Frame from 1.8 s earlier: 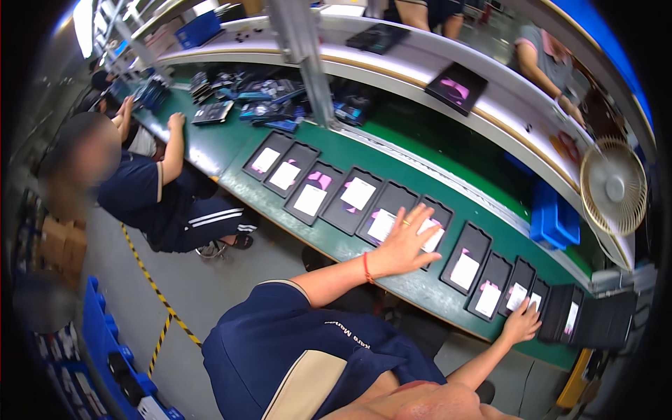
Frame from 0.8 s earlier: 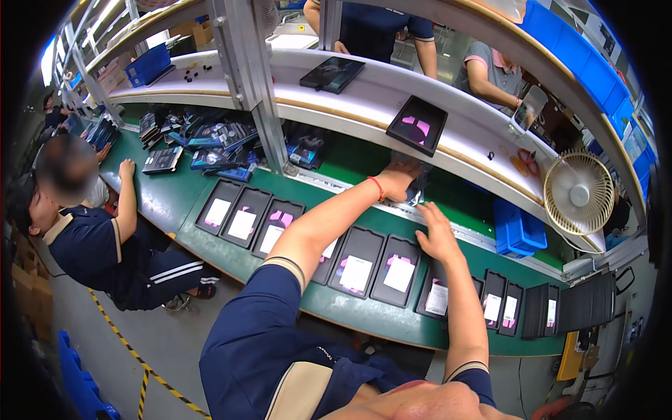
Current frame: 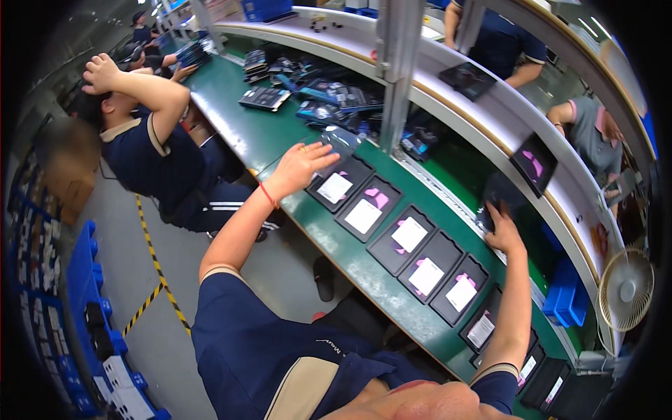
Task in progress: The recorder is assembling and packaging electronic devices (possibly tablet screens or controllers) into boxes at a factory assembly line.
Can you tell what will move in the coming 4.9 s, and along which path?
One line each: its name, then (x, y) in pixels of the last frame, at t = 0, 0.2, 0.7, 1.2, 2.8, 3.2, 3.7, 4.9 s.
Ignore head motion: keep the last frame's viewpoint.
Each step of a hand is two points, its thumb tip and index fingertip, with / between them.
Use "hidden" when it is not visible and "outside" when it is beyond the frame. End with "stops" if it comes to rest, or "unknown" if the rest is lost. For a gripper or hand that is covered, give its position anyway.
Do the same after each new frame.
part in silver antistatic bag: (336, 147) (318, 155) (325, 153) (314, 159) hidden hidden hidden hidden
part in silver antistatic bag: (499, 199) (495, 201) (501, 202) (401, 188) (348, 178) stops
part in silver antistatic bag: hidden hidden hidden hidden (499, 209) (488, 198) (422, 204) (379, 206)
part in silver antistatic bag: hidden hidden hidden hidden (512, 219) (510, 213) (436, 252) (410, 232)
left hand: (313, 166)/(336, 156) (310, 181)/(320, 162) (330, 200)/(330, 165) (334, 217)/(329, 189) (482, 223)/(499, 197) (478, 213)/(484, 195) (396, 219)/(416, 215) (461, 207)/(467, 197)
right hand: (492, 235)/(489, 203) (493, 239)/(489, 202) (497, 238)/(496, 201) (420, 208)/(412, 187) (496, 230)/(509, 220) (510, 244)/(510, 231) (425, 275)/(432, 256) (477, 213)/(495, 203)

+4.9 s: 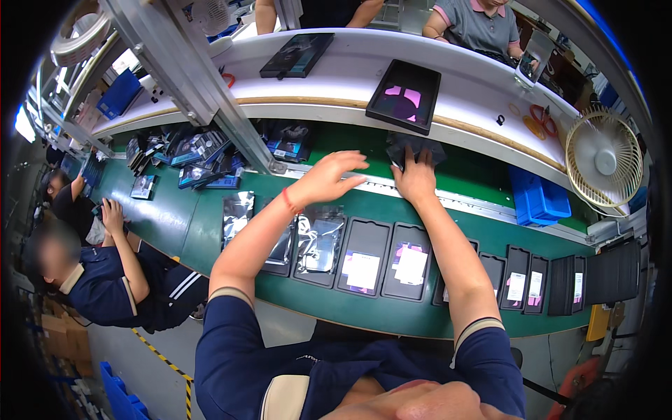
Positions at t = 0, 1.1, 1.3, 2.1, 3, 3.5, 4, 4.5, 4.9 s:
black tray with white card: (449, 278) (449, 278) (449, 278) (449, 278) (449, 278) (439, 271) (364, 272) stops
black tray with white card: (490, 277) (490, 277) (490, 277) (490, 277) (490, 277) (470, 280) (418, 262) (414, 260) (405, 264)
part in silver antistatic bag: hidden (376, 248) (364, 254) (282, 260) stops
part in silver antistatic bag: (415, 150) (319, 258) stops
part in silver antistatic bag: hidden (413, 143) (400, 143) (456, 267) (450, 286) (441, 264) (365, 270) stops
part in silver antistatic bag: hidden hidden hidden (400, 144) (472, 226) (473, 272) (419, 256) (415, 257) (406, 260)
black and teal retail box: hidden hidden hidden hidden hidden hidden (290, 143) (283, 125) (289, 130)
left hand: (363, 180)/(365, 166) (358, 269)/(381, 254) (362, 304)/(370, 262) (407, 124)/(401, 114) (451, 231)/(451, 232) (437, 303)/(445, 267) (371, 233)/(365, 200) (310, 141)/(297, 118) (307, 154)/(293, 116)
right hand: (393, 168)/(408, 147) (421, 191)/(412, 168) (407, 165)/(402, 139) (442, 308)/(458, 274) (460, 266)/(463, 245) (444, 313)/(462, 288) (422, 274)/(436, 255) (414, 263)/(439, 241) (404, 267)/(434, 240)

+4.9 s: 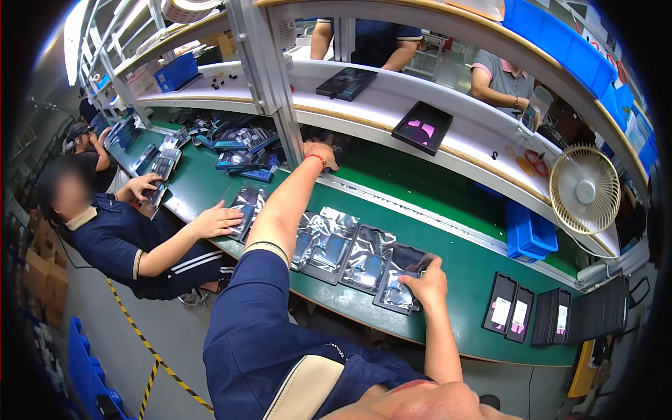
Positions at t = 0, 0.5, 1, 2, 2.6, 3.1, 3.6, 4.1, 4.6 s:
black tray with white card: (402, 279) (422, 291) (451, 307) (482, 282) (479, 273) (478, 261) (464, 268) (468, 269) hidden
part in silver antistatic bag: (404, 275) (425, 289) (453, 305) (482, 282) (478, 273) (478, 263) (467, 269) hidden hidden
black and teal retail box: (326, 145) (402, 207) (420, 242) (431, 272) (431, 282) (440, 283) (441, 287) (422, 282) (429, 283)
left hand: (335, 169)/(330, 135) (386, 199)/(389, 187) (424, 268)/(443, 234) (425, 289)/(449, 241) (430, 296)/(454, 250) (438, 295)/(455, 242) (440, 296)/(453, 241) (448, 297)/(465, 247) (452, 289)/(431, 224)
right hand: (401, 280)/(431, 262) (428, 296)/(440, 287) (456, 315)/(468, 304) (482, 293)/(489, 282) (474, 281)/(481, 270) (470, 273)/(474, 263) (460, 276)/(473, 269) (469, 290)/(476, 286) (486, 238)/(488, 222)

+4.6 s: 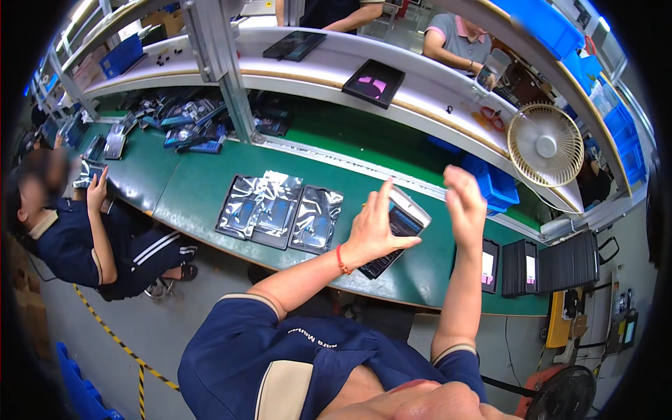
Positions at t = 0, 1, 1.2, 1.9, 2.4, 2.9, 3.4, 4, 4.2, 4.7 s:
black and teal retail box: (393, 235) (378, 247) (382, 228) (389, 219) (397, 224) (399, 246) (401, 249) (407, 259) stops
left hand: (415, 242)/(388, 178) (373, 209)/(380, 209) (377, 204)/(382, 202) (388, 208)/(391, 200) (390, 216)/(397, 208) (390, 222)/(395, 218) (396, 228)/(398, 226) (399, 234)/(406, 228) (401, 241)/(408, 232) (395, 236)/(406, 231)
right hand: (446, 189)/(447, 173) (394, 224)/(394, 214) (399, 216)/(400, 201) (399, 208)/(401, 206) (406, 211)/(415, 213) (405, 222)/(414, 229) (406, 228)/(414, 233) (414, 236)/(419, 235) (416, 234)/(423, 237) (415, 234)/(427, 242)

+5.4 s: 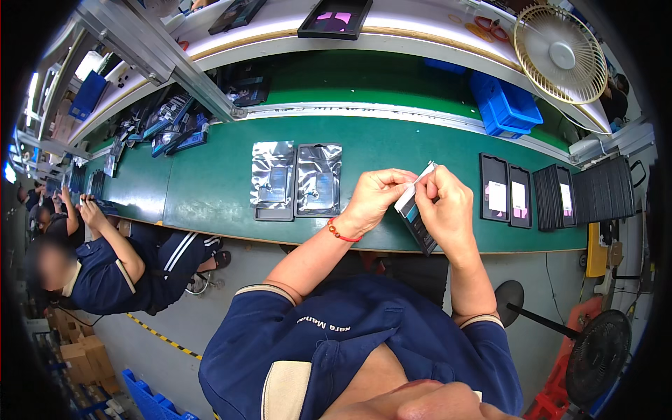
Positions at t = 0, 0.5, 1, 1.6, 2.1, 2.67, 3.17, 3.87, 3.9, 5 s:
black tray with white card: (318, 181) (318, 181) (318, 181) (318, 181) (318, 181) (318, 181) (318, 181) (318, 181) (318, 181) (192, 169)
part in silver antistatic bag: (319, 178) (319, 178) (319, 178) (319, 178) (319, 178) (319, 178) (319, 178) (319, 178) (319, 178) (193, 165)
black and teal retail box: (418, 213) (419, 199) (425, 205) (420, 213) (419, 186) (396, 179) (405, 186) (416, 192) (416, 192) (385, 180)
left hand: (407, 184)/(414, 181) (409, 183)/(410, 180) (407, 181)/(408, 175) (409, 181)/(416, 179) (398, 167)/(390, 137) (408, 205)/(388, 129) (405, 209)/(393, 134) (410, 220)/(402, 151) (410, 220)/(402, 151) (213, 169)/(192, 152)
right hand: (421, 183)/(437, 193) (420, 185)/(428, 189) (418, 223)/(425, 163) (412, 212)/(421, 177) (424, 170)/(436, 155) (428, 177)/(417, 151) (419, 188)/(419, 170) (443, 178)/(442, 184) (443, 180)/(441, 185) (413, 164)/(423, 152)

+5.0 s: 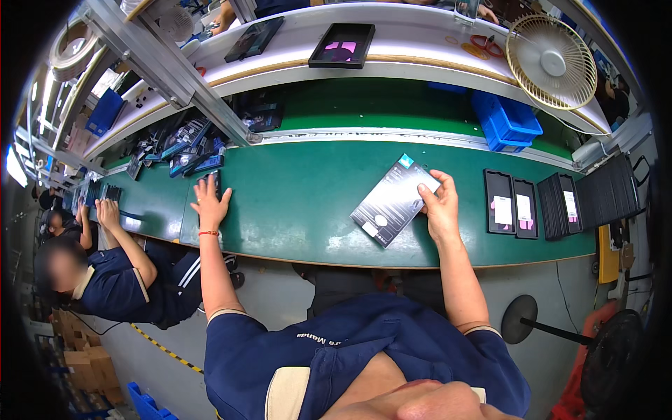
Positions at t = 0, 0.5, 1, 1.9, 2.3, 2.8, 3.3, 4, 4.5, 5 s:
black tray with white card: (212, 189) (199, 203) (199, 203) hidden hidden hidden hidden hidden hidden hidden
black tray with white card: (500, 202) (500, 202) (482, 201) (303, 194) stops
black tray with white card: (525, 209) (525, 209) (511, 202) (365, 195) stops
part in silver antistatic bag: (212, 186) (199, 201) (199, 201) hidden hidden hidden hidden hidden hidden hidden
black and teal retail box: (395, 201) (306, 181) (236, 190) stops
stack of black trays: (560, 206) (560, 206) (560, 206) (562, 209) (545, 203) (530, 197) stops
small stack of black trays: hidden hidden hidden hidden hidden (552, 185) (453, 193) (431, 193) (420, 200) (406, 194)
black tray with white card: hidden hidden hidden hidden hidden hidden hidden hidden (433, 193) (452, 201)
left hand: (232, 191)/(212, 174) (291, 207)/(290, 187) (298, 204)/(283, 185) (357, 199)/(353, 184) (507, 235)/(505, 188) (519, 218)/(515, 187) (448, 188)/(443, 193) (420, 186)/(417, 195) (410, 186)/(410, 195) (388, 183)/(389, 191)
right hand: (421, 185)/(430, 174) (403, 189)/(414, 167) (490, 218)/(505, 197) (553, 221)/(563, 227) (526, 206)/(532, 215) (538, 204)/(547, 215) (452, 208)/(465, 216) (471, 194)/(485, 211) (425, 183)/(431, 197) (390, 185)/(405, 197)

